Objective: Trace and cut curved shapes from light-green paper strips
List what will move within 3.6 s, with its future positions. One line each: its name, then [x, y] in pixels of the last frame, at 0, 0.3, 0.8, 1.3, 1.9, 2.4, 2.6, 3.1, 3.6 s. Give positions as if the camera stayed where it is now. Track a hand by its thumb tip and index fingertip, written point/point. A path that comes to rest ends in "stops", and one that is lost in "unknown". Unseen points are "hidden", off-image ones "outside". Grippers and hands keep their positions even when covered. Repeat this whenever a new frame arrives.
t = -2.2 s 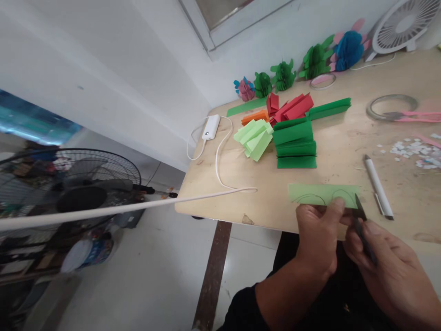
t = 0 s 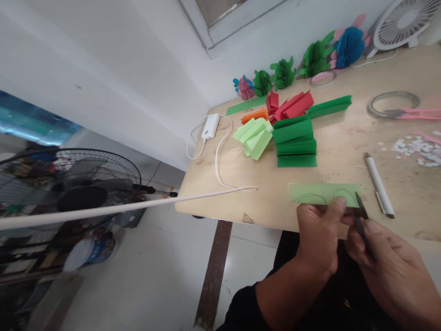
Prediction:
left hand: [350, 192]/[356, 199] [349, 195]/[356, 202] [353, 194]/[357, 200] [351, 196]/[352, 199] [354, 190]/[360, 197] [355, 193]/[359, 200] [356, 193]/[358, 197] [357, 196]/[359, 200] [357, 201]/[359, 207]

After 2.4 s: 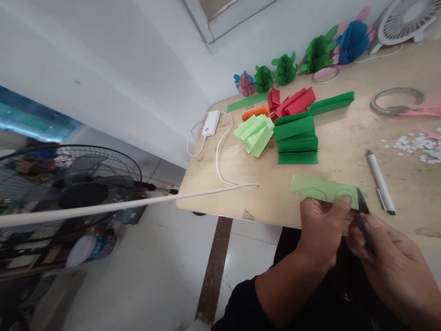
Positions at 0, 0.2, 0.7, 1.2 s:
right hand: [363, 215]/[363, 246] [362, 215]/[363, 248] [362, 219]/[361, 250] [361, 222]/[366, 255]

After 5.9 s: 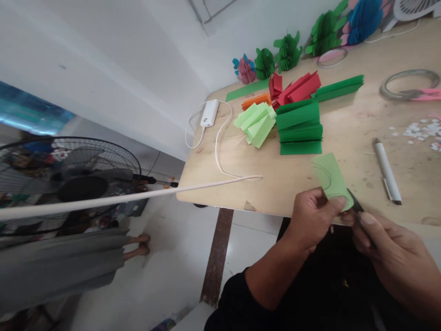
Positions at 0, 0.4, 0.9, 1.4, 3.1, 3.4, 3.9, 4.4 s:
light-green paper strip with traced curves: [333, 181] [334, 183] [335, 183] [331, 182] [346, 185] stops
left hand: [353, 198]/[348, 205] [353, 201]/[348, 206] [352, 202]/[348, 209] [348, 201]/[345, 204] [344, 210]/[341, 212] stops

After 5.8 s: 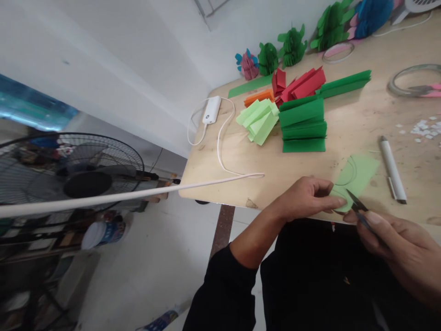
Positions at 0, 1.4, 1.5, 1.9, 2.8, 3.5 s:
left hand: [351, 205]/[347, 207] [346, 190]/[338, 201] [345, 190]/[338, 202] [345, 191]/[338, 201] [349, 188]/[340, 201] [343, 187]/[338, 202]
right hand: [362, 214]/[369, 242] [356, 213]/[361, 238] [357, 213]/[362, 240] [359, 212]/[365, 242] stops

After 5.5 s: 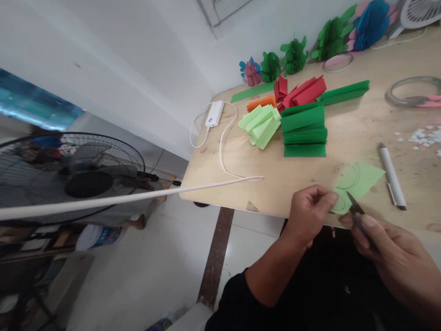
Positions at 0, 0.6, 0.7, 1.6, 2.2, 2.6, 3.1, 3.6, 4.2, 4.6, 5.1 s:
right hand: [359, 220]/[355, 239] [360, 214]/[368, 244] [362, 215]/[369, 245] [361, 217]/[367, 243] stops

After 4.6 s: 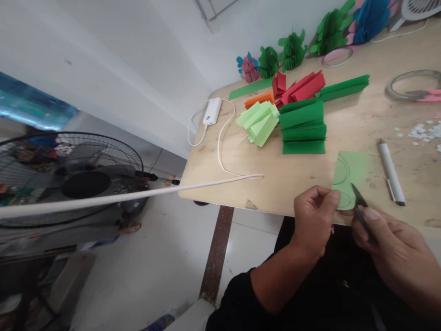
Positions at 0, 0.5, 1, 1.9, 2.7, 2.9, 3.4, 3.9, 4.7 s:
light-green paper strip with traced curves: [349, 178] [349, 180] [349, 180] [349, 181] [348, 182] [348, 182] [349, 183] [351, 183] [356, 186]

